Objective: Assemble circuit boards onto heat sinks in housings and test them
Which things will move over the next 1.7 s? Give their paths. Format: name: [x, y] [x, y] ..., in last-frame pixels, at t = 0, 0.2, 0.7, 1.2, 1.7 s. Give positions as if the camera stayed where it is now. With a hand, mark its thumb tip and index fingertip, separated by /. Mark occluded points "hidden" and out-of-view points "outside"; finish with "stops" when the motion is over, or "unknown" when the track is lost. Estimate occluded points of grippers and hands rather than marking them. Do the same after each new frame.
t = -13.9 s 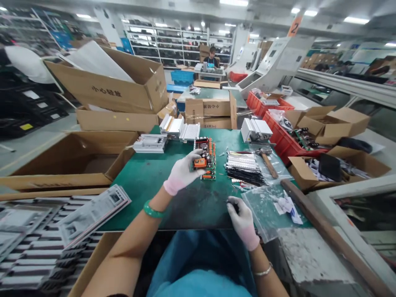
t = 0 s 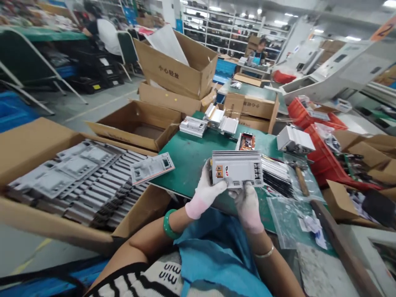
stack of white printed cover plates: [237, 168] [224, 168] [198, 148] [194, 142] [190, 115]
left hand: [226, 182]/[212, 158] [210, 173]/[202, 156] [186, 158]/[177, 141] [185, 149]/[175, 136] [179, 110]/[180, 111]
right hand: [245, 181]/[239, 176] [229, 185]/[227, 184] [247, 201]/[250, 198] stops

